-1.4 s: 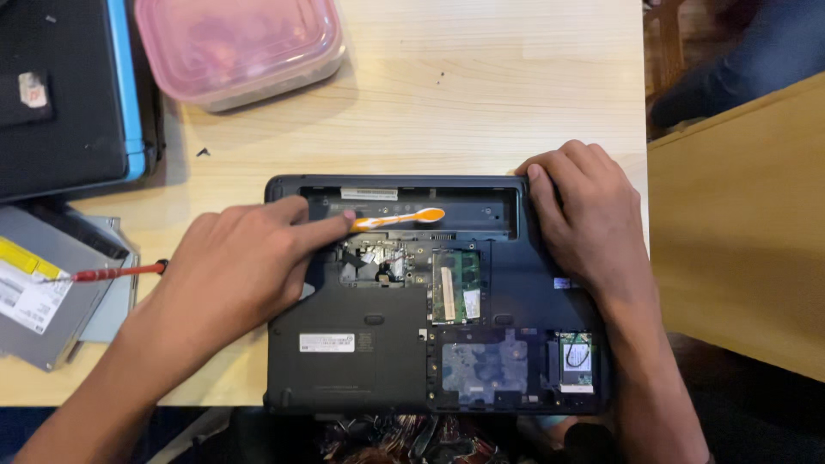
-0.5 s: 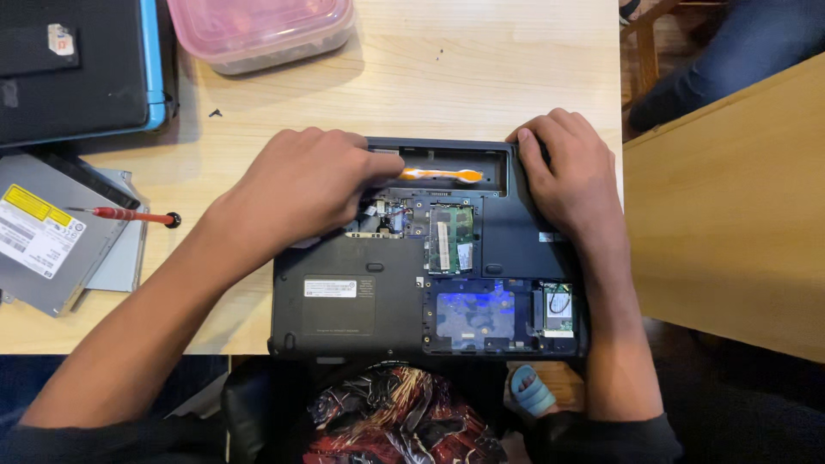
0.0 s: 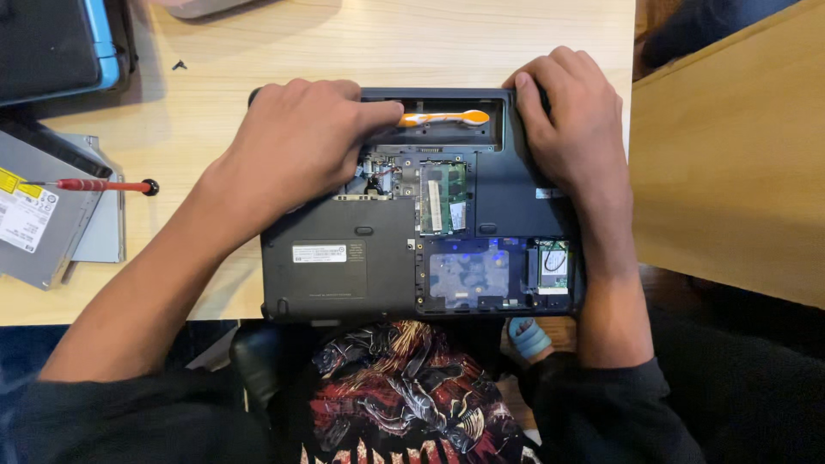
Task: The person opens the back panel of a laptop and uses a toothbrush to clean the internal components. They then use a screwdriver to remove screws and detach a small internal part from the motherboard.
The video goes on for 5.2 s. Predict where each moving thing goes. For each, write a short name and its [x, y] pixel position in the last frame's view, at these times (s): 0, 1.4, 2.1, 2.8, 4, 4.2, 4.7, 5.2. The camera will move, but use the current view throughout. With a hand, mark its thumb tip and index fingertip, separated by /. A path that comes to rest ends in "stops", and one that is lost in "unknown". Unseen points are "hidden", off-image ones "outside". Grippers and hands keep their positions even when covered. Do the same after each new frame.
orange and white toothbrush: [410, 120] [408, 139] [361, 130] [257, 178] [230, 218] [229, 213] [230, 203] [230, 203]
left hand: [355, 138]/[386, 129] [342, 142]/[373, 158] [285, 148]/[330, 140] [221, 213]/[244, 190] [235, 275]/[220, 260] [230, 260]/[218, 246] [272, 305]/[264, 290] [307, 319]/[280, 288]
right hand: [524, 78]/[516, 92] [521, 81]/[514, 92] [525, 80]/[513, 95] [532, 80]/[521, 94] [533, 83]/[519, 89] [533, 83]/[519, 89] [509, 93]/[514, 93] [549, 70]/[548, 76]

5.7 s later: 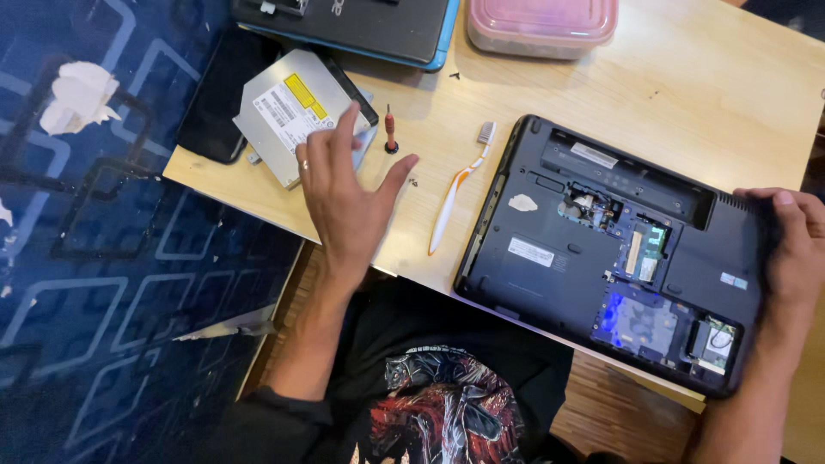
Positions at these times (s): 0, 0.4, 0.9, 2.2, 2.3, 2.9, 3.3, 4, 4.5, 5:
small red screwdriver: [389, 128] [374, 169] [389, 195] [392, 194] [393, 195] [390, 211] [390, 208] [390, 207] [465, 196] [523, 198]
tiny black screw: hidden hidden [421, 182] [420, 182] [422, 184] [417, 202] [417, 196] [419, 195] [495, 184] [553, 187]
left hand: [409, 155]/[364, 118] [372, 181]/[382, 159] [376, 208]/[394, 189] [381, 204]/[393, 186] [382, 206]/[394, 190] [378, 222]/[391, 209] [377, 218]/[391, 204] [378, 218]/[393, 204] [442, 210]/[468, 193] [497, 210]/[525, 193]
right hand: [776, 192]/[759, 196] [773, 191]/[752, 195] [775, 192]/[752, 193] [775, 194]/[749, 194] [772, 193]/[751, 194] [773, 192]/[751, 193] [773, 192]/[753, 193] [774, 192]/[754, 194] [670, 189]/[664, 177] [555, 203]/[534, 169]

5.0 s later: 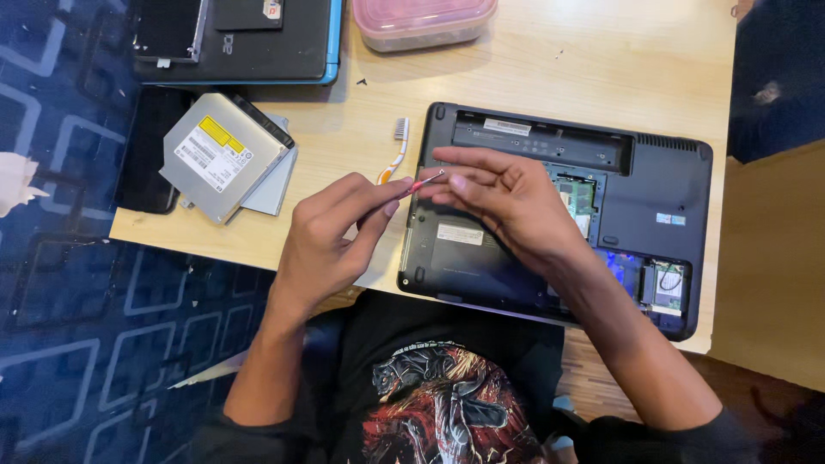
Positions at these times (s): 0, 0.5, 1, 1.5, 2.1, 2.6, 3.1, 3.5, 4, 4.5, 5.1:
small red screwdriver: [412, 187] [449, 132] [455, 83] [437, 76] [441, 82] [436, 76] [429, 70] [430, 68] [427, 65] [427, 67] [404, 48]
left hand: [392, 204]/[412, 182] [427, 146]/[448, 131] [430, 97]/[454, 77] [409, 88]/[433, 72] [418, 92]/[438, 77] [418, 90]/[432, 78] [405, 83]/[422, 72] [402, 83]/[424, 69] [405, 83]/[420, 68] [404, 80]/[424, 68] [387, 67]/[403, 51]
right hand: [453, 184]/[436, 156] [499, 137]/[497, 121] [486, 115]/[472, 123] [495, 122]/[476, 119] [485, 101]/[476, 112] [487, 108]/[479, 114] [473, 129]/[468, 110] [471, 111]/[470, 111] [482, 120]/[465, 81] [471, 130]/[463, 91] [387, 155]/[385, 148]

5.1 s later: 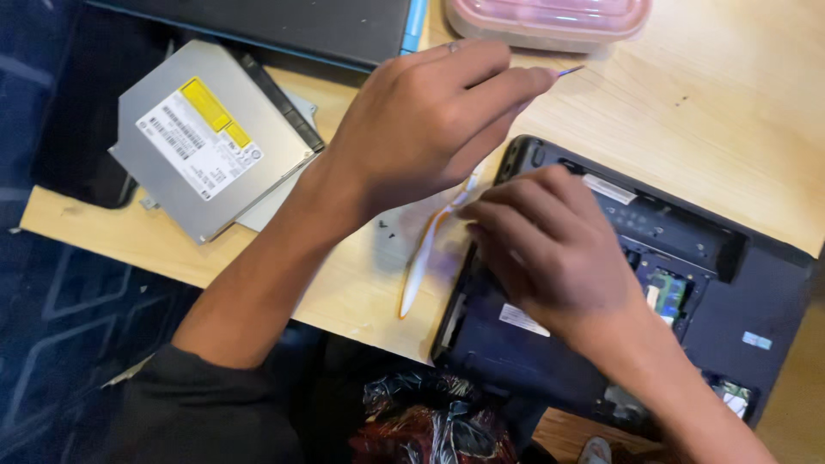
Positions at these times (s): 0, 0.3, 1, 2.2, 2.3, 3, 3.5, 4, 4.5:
small red screwdriver: [553, 76] [559, 60] [562, 47] [565, 70] [565, 72] [566, 80] stops
left hand: [514, 96]/[548, 80] [515, 79]/[550, 65] [510, 69]/[552, 56] [520, 76]/[553, 74] [519, 77]/[554, 74] [513, 86]/[562, 80] [512, 79]/[555, 82] [517, 81]/[552, 84] [532, 88]/[546, 91]
right hand: [476, 220]/[473, 206] [388, 226]/[400, 218] [431, 210]/[438, 206] [638, 200]/[634, 199] [639, 201]/[636, 199] [637, 210]/[641, 194] [644, 207]/[642, 196] [633, 210]/[635, 198] [653, 231]/[633, 200]

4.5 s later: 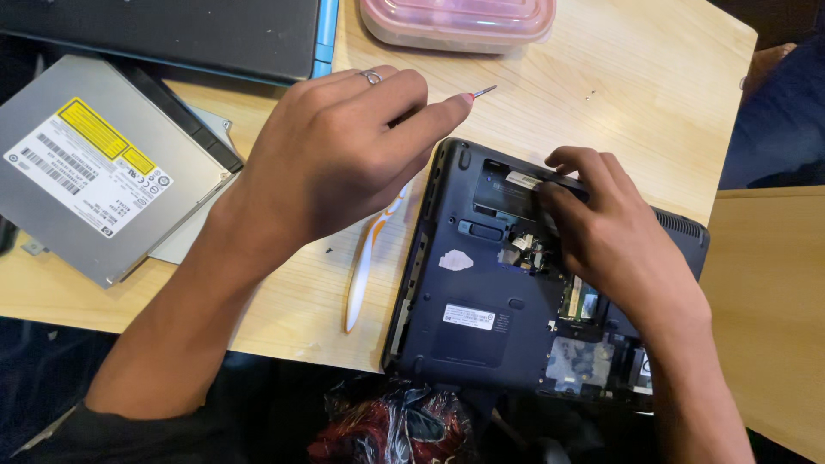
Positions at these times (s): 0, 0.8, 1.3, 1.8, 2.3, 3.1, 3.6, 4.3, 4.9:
small red screwdriver: [469, 97] [472, 105] [474, 106] [472, 109] [475, 110] [463, 116] [485, 119] [541, 197] [553, 201]
black laptop with open back panels: [544, 273] [544, 273] [541, 275] [543, 275] [544, 275] [540, 275] [551, 279] [561, 293] [566, 294]
left hand: [441, 103]/[454, 105] [429, 109]/[457, 112] [447, 114]/[457, 111] [446, 121]/[462, 112] [450, 123]/[464, 115] [431, 123]/[449, 122] [453, 128]/[470, 124] [536, 202]/[530, 195] [551, 206]/[544, 199]
right hand: [571, 221]/[551, 194] [557, 209]/[547, 191] [546, 200]/[564, 190] [542, 194]/[558, 173] [538, 199]/[553, 171] [530, 201]/[538, 166] [558, 201]/[553, 171] [545, 202]/[548, 170] [538, 203]/[547, 170]

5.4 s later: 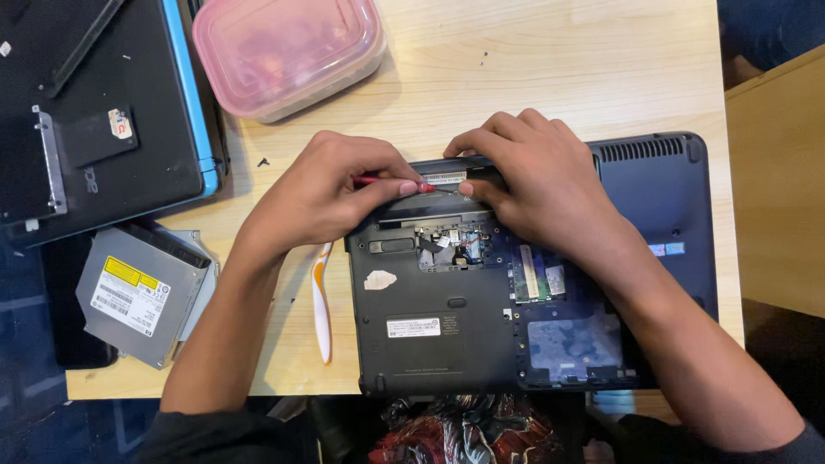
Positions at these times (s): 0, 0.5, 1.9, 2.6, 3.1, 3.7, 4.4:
small red screwdriver: [412, 187] [410, 188] hidden hidden [449, 185] [450, 193] [451, 202]
left hand: [416, 185]/[417, 195] [416, 187]/[415, 193] [439, 188]/[476, 186] [465, 188]/[466, 154] [446, 193]/[470, 167] [437, 189]/[426, 185] [435, 199]/[438, 188]
right hand: [462, 188]/[454, 154] [463, 185]/[453, 154] [484, 182]/[464, 152] [459, 185]/[479, 164] [462, 186]/[471, 152] [462, 188]/[455, 151] [485, 176]/[478, 147]

